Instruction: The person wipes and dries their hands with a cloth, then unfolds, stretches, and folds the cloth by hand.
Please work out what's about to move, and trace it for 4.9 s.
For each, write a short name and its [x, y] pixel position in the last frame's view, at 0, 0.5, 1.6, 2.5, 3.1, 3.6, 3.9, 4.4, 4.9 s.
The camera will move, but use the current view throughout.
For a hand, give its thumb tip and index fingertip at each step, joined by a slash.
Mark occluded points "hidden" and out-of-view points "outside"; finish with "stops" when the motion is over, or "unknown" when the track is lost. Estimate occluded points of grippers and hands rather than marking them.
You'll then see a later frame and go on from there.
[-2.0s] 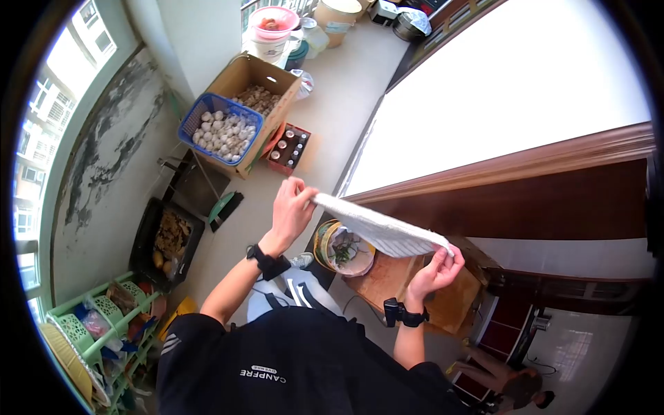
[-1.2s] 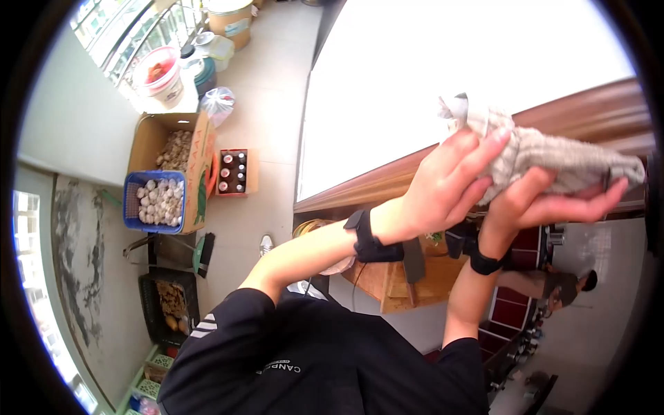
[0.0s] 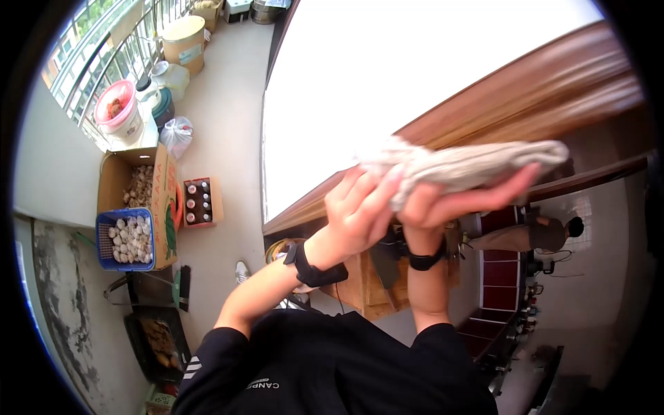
off-white striped cloth: [456, 167] [390, 185] [318, 274] outside outside outside outside [437, 411] [435, 412]
left hand: [388, 194]/[397, 167] [342, 218]/[339, 204] [262, 254]/[246, 239] outside outside outside outside [442, 408]/[442, 410] [442, 406]/[441, 407]
right hand: [427, 169]/[536, 163] [364, 201]/[413, 182] [346, 301]/[354, 297] outside outside outside outside outside outside

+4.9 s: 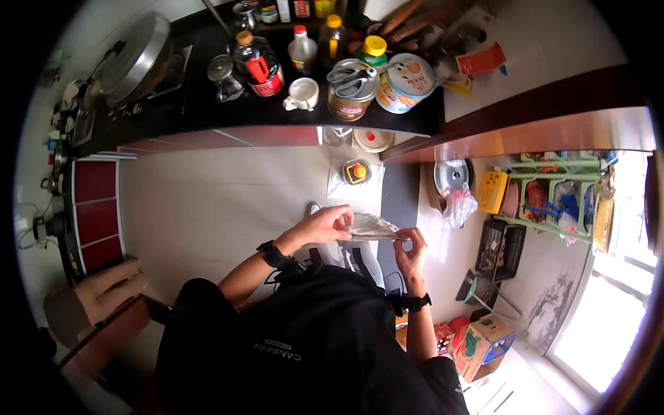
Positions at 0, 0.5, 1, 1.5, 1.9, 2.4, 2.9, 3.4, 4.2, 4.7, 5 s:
off-white striped cloth: [371, 227] [401, 207] [428, 165] [417, 131] [372, 134] [412, 140] [414, 131] [362, 132] [317, 130] [300, 127] [324, 126]
left hand: [350, 237]/[348, 225] [393, 188]/[391, 183] [418, 184]/[420, 154] [402, 141]/[402, 133] [358, 148]/[360, 140] [406, 144]/[404, 145] [396, 147]/[400, 138] [335, 150]/[343, 137] [288, 149]/[296, 138] [292, 153]/[300, 139] [312, 148]/[320, 139]
right hand: [401, 240]/[400, 234] [412, 216]/[408, 202] [436, 161]/[430, 161] [410, 128]/[423, 125] [362, 138]/[381, 121] [412, 140]/[419, 132] [404, 133]/[424, 126] [353, 138]/[378, 129] [302, 134]/[326, 126] [299, 135]/[310, 121] [321, 133]/[333, 120]

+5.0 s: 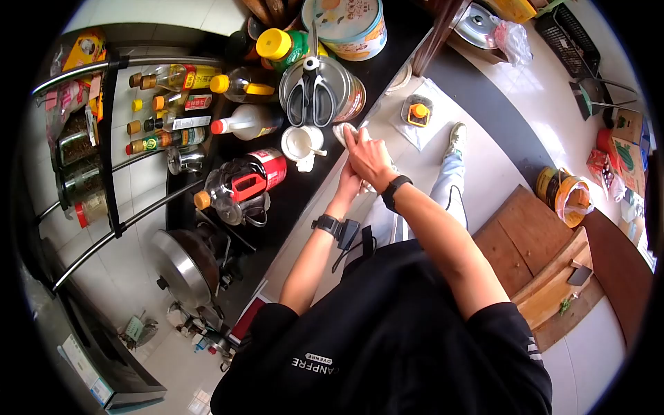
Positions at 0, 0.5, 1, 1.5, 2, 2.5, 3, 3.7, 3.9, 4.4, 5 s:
off-white striped cloth: [350, 139] [347, 141] [347, 141] [336, 153] [300, 210] [288, 236] [315, 179] [281, 229] [267, 254] [241, 245] [257, 230]
left hand: [367, 167]/[362, 149] [355, 173]/[355, 159] [357, 169]/[361, 161] [340, 182]/[345, 175] [306, 232]/[311, 225] [302, 251]/[303, 237] [329, 203]/[334, 199] [291, 248]/[295, 245] [279, 271]/[281, 265] [227, 247]/[227, 241] [256, 240]/[248, 229]
right hand: [356, 149]/[349, 127] [348, 159]/[348, 129] [353, 156]/[349, 129] [333, 172]/[338, 145] [304, 227]/[301, 208] [292, 248]/[284, 232] [322, 194]/[313, 170] [284, 245]/[278, 226] [270, 269]/[262, 251] [253, 253]/[247, 236] [268, 261]/[263, 248]

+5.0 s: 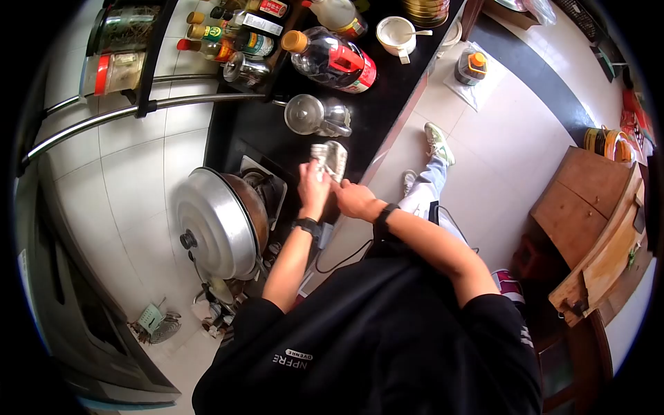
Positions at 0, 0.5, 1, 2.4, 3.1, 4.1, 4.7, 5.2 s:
off-white striped cloth: [330, 160] [349, 161] [366, 155] [329, 153] [371, 130] [347, 151] [307, 164] [285, 146]
left hand: [326, 174]/[317, 160] [338, 179]/[331, 158] [352, 169]/[349, 142] [326, 170]/[320, 145] [379, 157]/[364, 125] [356, 174]/[339, 144] [313, 170]/[293, 163] [294, 150]/[280, 140]
right hand: [343, 201]/[335, 186] [345, 192]/[339, 170] [372, 179]/[361, 155] [352, 168]/[340, 147] [370, 143]/[367, 122] [345, 160]/[341, 138] [317, 182]/[306, 167] [301, 164]/[296, 150]

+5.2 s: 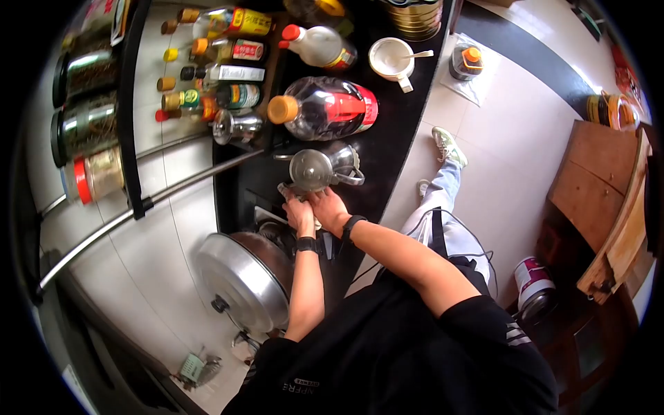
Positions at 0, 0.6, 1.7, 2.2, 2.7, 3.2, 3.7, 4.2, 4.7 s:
off-white striped cloth: [296, 195] [277, 178] [277, 178] [315, 191] [355, 214] [363, 223] [366, 228] [356, 250] [335, 292]
left hand: [306, 197]/[290, 188] [286, 179]/[269, 173] [288, 177]/[269, 172] [319, 194]/[307, 184] [364, 227]/[344, 202] [380, 240]/[355, 223] [380, 253]/[355, 234] [371, 271]/[348, 255] [351, 306]/[333, 296]
right hand: [316, 212]/[308, 197] [288, 194]/[284, 179] [294, 192]/[287, 177] [338, 211]/[327, 197] [374, 231]/[368, 223] [368, 235]/[360, 220] [368, 244]/[359, 228] [355, 265]/[348, 249] [335, 304]/[327, 294]

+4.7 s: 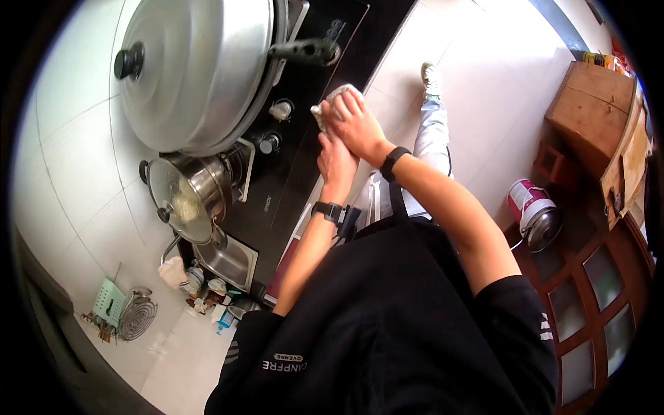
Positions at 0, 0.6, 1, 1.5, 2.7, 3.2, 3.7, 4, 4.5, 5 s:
off-white striped cloth: [336, 106] [294, 189] [326, 115] outside [302, 192] [286, 233] [312, 177] [358, 81] [401, 12] [420, 37]
left hand: [357, 143]/[329, 121] [322, 208]/[302, 199] [355, 142]/[335, 132] [427, 21]/outside [316, 218]/[294, 201] [307, 244]/[289, 240] [328, 199]/[311, 187] [374, 112]/[358, 94] [418, 42]/[393, 14] [416, 48]/[405, 34]
right hand: [335, 127]/[325, 103] [303, 204]/[292, 193] [338, 134]/[325, 119] [417, 7]/outside [306, 209]/[288, 194] [290, 241]/[279, 236] [318, 187]/[306, 181] [367, 94]/[361, 79] [411, 27]/[400, 9] [462, 85]/[459, 59]

